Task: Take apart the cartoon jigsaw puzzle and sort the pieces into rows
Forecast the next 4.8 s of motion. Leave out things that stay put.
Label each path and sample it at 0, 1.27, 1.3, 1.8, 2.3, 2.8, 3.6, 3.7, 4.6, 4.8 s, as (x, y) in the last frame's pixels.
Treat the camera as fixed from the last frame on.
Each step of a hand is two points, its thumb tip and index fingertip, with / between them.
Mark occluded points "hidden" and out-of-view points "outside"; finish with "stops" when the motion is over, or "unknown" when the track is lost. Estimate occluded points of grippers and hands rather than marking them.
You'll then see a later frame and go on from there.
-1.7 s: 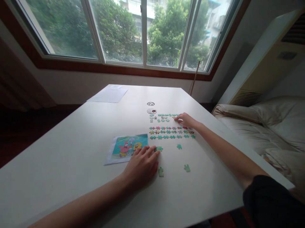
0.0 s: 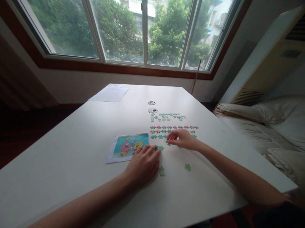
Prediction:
green jigsaw edge piece: (168, 143) (164, 148) stops
green jigsaw edge piece: (168, 120) (168, 120) (168, 120) (168, 120) (168, 120) (168, 120) (169, 124) (170, 134) (172, 149) (168, 147)
right hand: (169, 142)/(168, 141) (166, 151)/(163, 147) (166, 152)/(163, 147) (166, 151)/(163, 148) (165, 151)/(163, 147) (174, 122)/(172, 122) (170, 126)/(168, 125) (171, 135)/(169, 134) (173, 152)/(172, 148) (169, 150)/(169, 147)

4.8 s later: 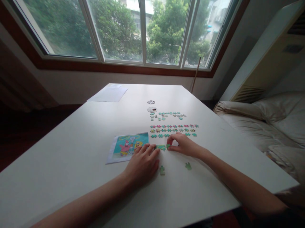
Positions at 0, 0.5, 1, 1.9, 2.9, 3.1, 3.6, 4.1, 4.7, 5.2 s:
small green jigsaw edge piece: (152, 119) (152, 119) (152, 119) (152, 119) (152, 119) (151, 119) (151, 119) (171, 145) (172, 147) (169, 146)
right hand: (169, 149)/(169, 146) (168, 148)/(167, 147) (168, 148)/(168, 147) (170, 147)/(168, 147) (153, 121)/(151, 119) (152, 122)/(151, 120) (154, 121)/(152, 120) (171, 146)/(172, 144) (174, 151)/(172, 145) (170, 149)/(169, 145)

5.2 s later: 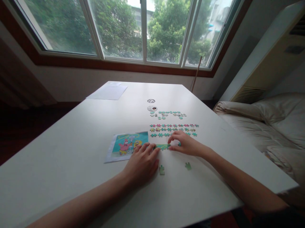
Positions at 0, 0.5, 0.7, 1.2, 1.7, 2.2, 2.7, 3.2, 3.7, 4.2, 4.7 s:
green jigsaw edge piece: (163, 118) (163, 118) (163, 118) (163, 118) (163, 118) (163, 118) (163, 118) (165, 118) (173, 142) (175, 146) (172, 145)
right hand: (170, 149)/(169, 144) (170, 149)/(170, 146) (170, 149)/(170, 147) (183, 148)/(181, 142) (182, 148)/(180, 144) (173, 127)/(172, 128) (165, 120)/(165, 119) (165, 120)/(164, 118) (173, 142)/(175, 141) (177, 145)/(177, 142) (174, 148)/(174, 144)

